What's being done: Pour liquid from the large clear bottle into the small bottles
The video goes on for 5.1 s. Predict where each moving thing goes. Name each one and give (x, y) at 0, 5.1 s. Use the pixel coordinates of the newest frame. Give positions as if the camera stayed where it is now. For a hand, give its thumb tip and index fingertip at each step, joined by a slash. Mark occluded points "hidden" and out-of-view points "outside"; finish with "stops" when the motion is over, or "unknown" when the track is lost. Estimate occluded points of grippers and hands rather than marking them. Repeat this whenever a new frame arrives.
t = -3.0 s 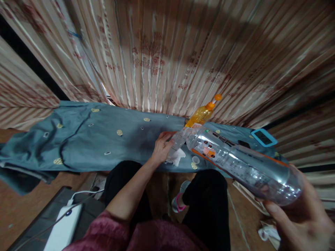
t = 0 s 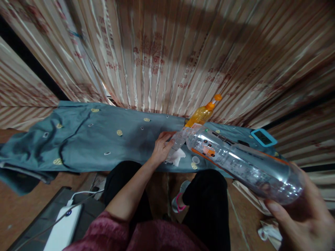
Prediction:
right hand: (258, 194)/(292, 168) (261, 193)/(303, 165)

